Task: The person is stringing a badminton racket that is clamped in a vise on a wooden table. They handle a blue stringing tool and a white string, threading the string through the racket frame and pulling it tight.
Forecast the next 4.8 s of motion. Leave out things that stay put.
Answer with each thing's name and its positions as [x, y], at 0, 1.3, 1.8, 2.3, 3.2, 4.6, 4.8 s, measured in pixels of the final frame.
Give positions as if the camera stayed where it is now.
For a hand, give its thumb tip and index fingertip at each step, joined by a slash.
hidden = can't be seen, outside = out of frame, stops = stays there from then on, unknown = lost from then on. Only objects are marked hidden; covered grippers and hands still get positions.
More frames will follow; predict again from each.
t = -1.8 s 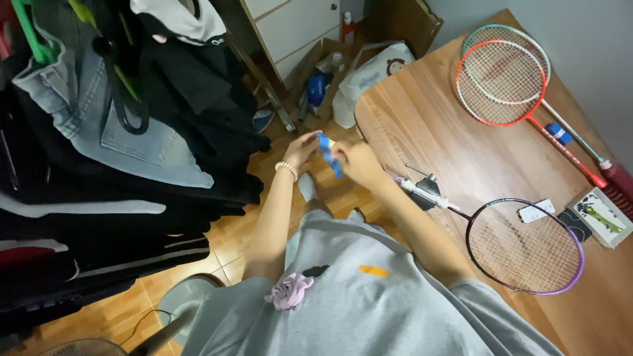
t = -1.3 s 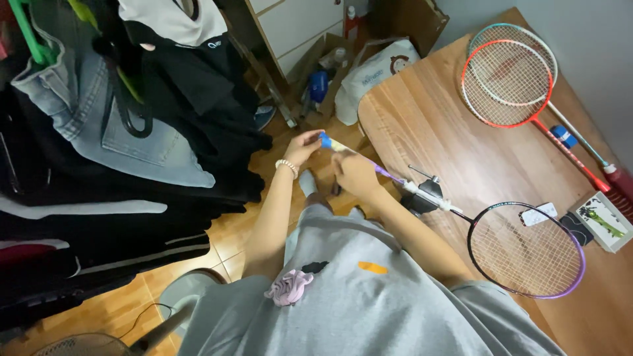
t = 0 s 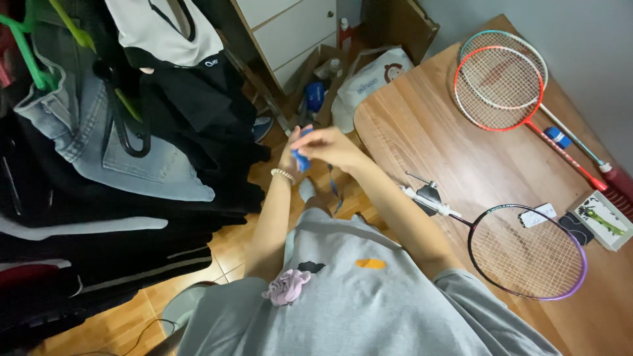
blue grip tape strip: [302, 156] [582, 173] outside outside [542, 153] [556, 165] [556, 165]
left hand: [296, 126]/[312, 126] [443, 182]/[453, 113] [507, 150]/[513, 153] outside [488, 217]/[497, 209] [450, 270]/[449, 276] [458, 278]/[456, 279]
right hand: [302, 151]/[295, 146] outside outside [621, 171]/outside [529, 197]/[536, 182] [503, 209]/[499, 208] [506, 213]/[499, 212]

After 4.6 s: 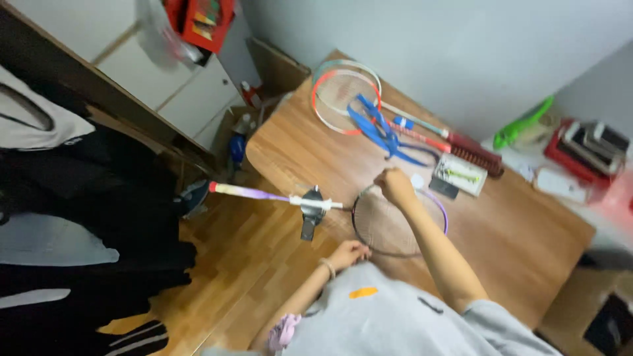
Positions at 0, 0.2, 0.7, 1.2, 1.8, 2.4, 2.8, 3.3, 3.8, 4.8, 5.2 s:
white racket string: [377, 190] [382, 190] [376, 193] [381, 178] [378, 167] [380, 163] [396, 147] [373, 148] [390, 137] [372, 144] [375, 138]
left hand: [367, 248]/[369, 255] [371, 252]/[373, 255] [359, 228]/[365, 229] [381, 183]/[378, 171] [371, 155]/[370, 155] [374, 144]/[372, 143] [391, 160]/[384, 146] [360, 120]/[361, 124] [383, 156]/[375, 143] [360, 112]/[366, 110] [356, 117]/[362, 113]
right hand: [377, 179]/[375, 179] [386, 182]/[381, 184] [382, 180]/[389, 176] [383, 173]/[378, 182] [387, 165]/[385, 167] [382, 165]/[382, 168] [410, 117]/[404, 115] [384, 158]/[377, 160] [410, 104]/[410, 109] [377, 158]/[379, 158] [382, 149]/[379, 151]

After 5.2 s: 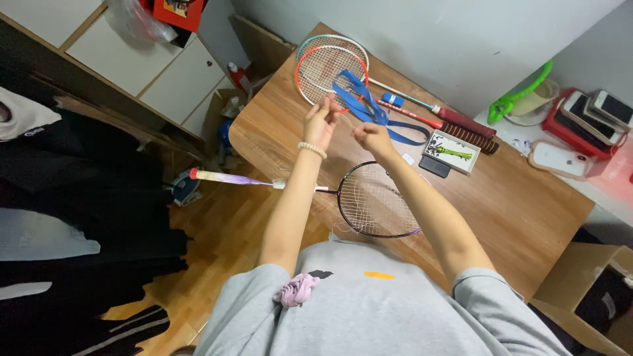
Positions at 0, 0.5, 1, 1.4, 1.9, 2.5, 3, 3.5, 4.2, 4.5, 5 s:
white racket string: [347, 120] [369, 136] [371, 100] [338, 106] [304, 125] [364, 131] [344, 199] [363, 243] [360, 259] [360, 252] [358, 248]
left hand: [325, 99]/[332, 95] [364, 159]/[361, 150] [349, 137]/[353, 141] [296, 83]/[305, 85] [239, 94]/[248, 89] [351, 173]/[350, 164] [339, 197]/[343, 192] [362, 234]/[363, 234] [347, 233]/[352, 237] [354, 241]/[356, 247] [351, 234]/[354, 234]
right hand: [355, 132]/[353, 134] [393, 92]/[396, 93] [405, 54]/[402, 52] [373, 122]/[392, 113] [344, 155]/[345, 160] [415, 65]/[406, 73] [381, 168]/[386, 158] [369, 265]/[362, 263] [364, 282]/[360, 278] [370, 267]/[366, 251] [362, 265]/[357, 242]

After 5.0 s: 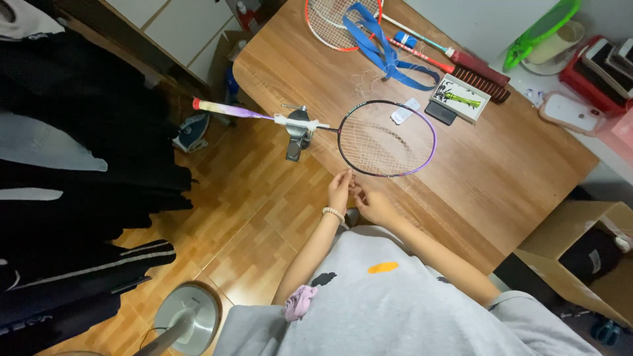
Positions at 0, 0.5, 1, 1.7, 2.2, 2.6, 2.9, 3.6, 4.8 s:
white racket string: [354, 183] [353, 182] [353, 179] [348, 186] [343, 189] [342, 187] [329, 180] [347, 196] [346, 195]
left hand: [349, 171]/[352, 173] [349, 177]/[353, 181] [349, 174]/[351, 168] [348, 180]/[351, 184] [334, 201]/[346, 197] [337, 191]/[341, 195] [311, 186]/[317, 189] [347, 192]/[352, 188] [347, 192]/[351, 192]
right hand: [356, 195]/[353, 173] [358, 189]/[357, 180] [354, 200]/[354, 171] [347, 222]/[347, 190] [343, 201]/[336, 201] [331, 223]/[332, 223] [341, 188]/[339, 184] [328, 233]/[327, 236] [330, 226]/[331, 227]

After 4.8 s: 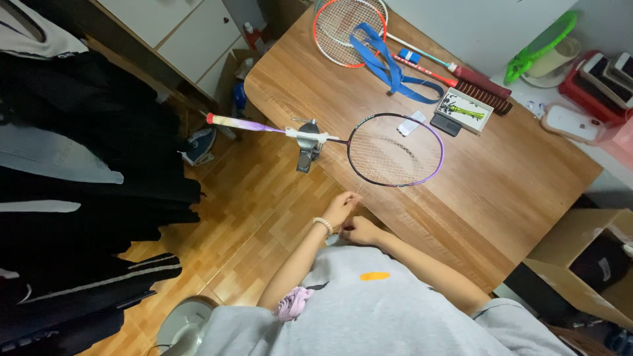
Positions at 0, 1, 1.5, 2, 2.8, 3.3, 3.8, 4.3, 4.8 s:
white racket string: [356, 203] [354, 185] [354, 193] [343, 197] [360, 194] [358, 196] [360, 190] stops
left hand: [357, 199]/[361, 199] [347, 191]/[349, 195] [345, 198]/[352, 192] [358, 208]/[360, 210] [361, 187]/[360, 191] [361, 185]/[363, 194] [359, 183]/[360, 193] [359, 182]/[364, 189] [354, 185]/[358, 196]
right hand: [341, 233]/[342, 234] [394, 221]/[398, 199] [360, 183]/[353, 179] [357, 195]/[351, 189] [361, 222]/[362, 218] [358, 219]/[357, 220] [355, 201]/[351, 196] [359, 186]/[355, 192] [356, 184]/[350, 191]

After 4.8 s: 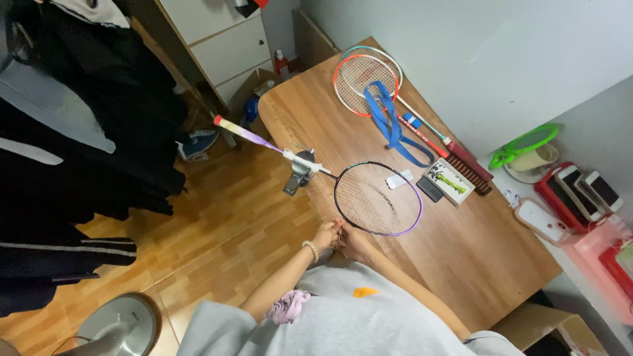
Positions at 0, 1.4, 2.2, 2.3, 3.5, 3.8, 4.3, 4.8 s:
white racket string: [341, 224] [328, 236] [334, 235] [333, 221] [340, 220] [343, 221] [341, 219] [339, 217]
left hand: [340, 220]/[340, 231] [313, 232]/[314, 244] [328, 239]/[329, 247] [323, 225]/[327, 224] [337, 214]/[341, 221] [340, 213]/[344, 220] [336, 212]/[341, 219] [329, 224]/[328, 235]
right hand: [342, 219]/[335, 225] [351, 214]/[346, 216] [345, 217]/[338, 213] [346, 220]/[338, 218] [342, 241]/[341, 240] [345, 240]/[345, 240] [344, 241]/[341, 240] [366, 214]/[350, 215]

